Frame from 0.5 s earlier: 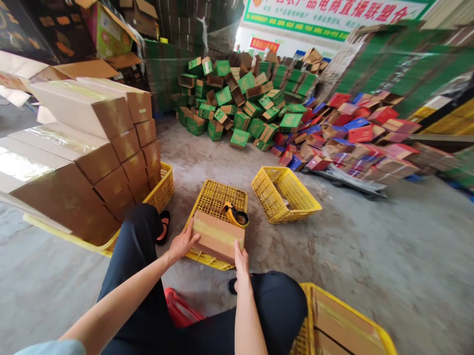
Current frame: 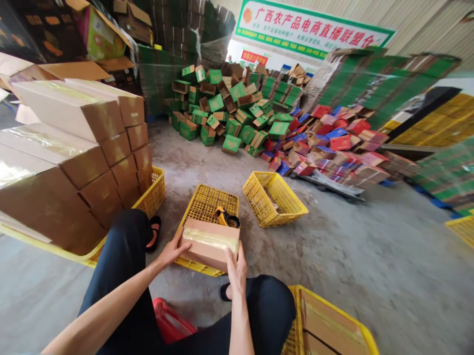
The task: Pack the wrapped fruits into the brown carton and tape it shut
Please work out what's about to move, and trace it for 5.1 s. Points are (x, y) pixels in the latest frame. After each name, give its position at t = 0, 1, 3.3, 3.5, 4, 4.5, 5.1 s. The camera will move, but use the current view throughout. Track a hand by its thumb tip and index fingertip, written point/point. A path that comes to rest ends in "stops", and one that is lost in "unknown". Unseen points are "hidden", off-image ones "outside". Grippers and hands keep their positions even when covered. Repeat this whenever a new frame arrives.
small brown cardboard carton: (210, 245) (200, 229) (194, 232) (194, 233) (191, 246) (204, 249) (205, 242)
left hand: (189, 242)/(184, 228) (190, 233)/(195, 218) (206, 245)/(206, 220) (203, 244)/(201, 218) (186, 236)/(182, 219) (194, 239)/(188, 219) (183, 226)/(185, 221)
right hand: (229, 247)/(238, 240) (196, 239)/(202, 222) unknown

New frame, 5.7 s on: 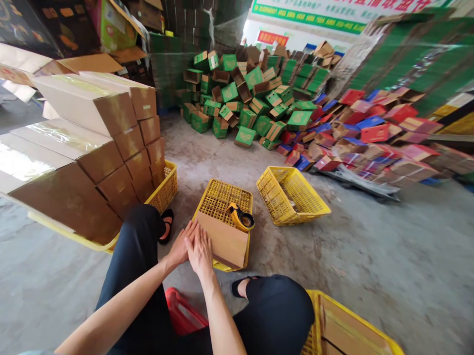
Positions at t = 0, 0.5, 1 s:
left hand: (197, 240)/(200, 226) (201, 239)/(201, 225) (221, 245)/(216, 229)
right hand: (188, 238)/(197, 227) (222, 253)/(234, 245) (230, 252)/(236, 249)

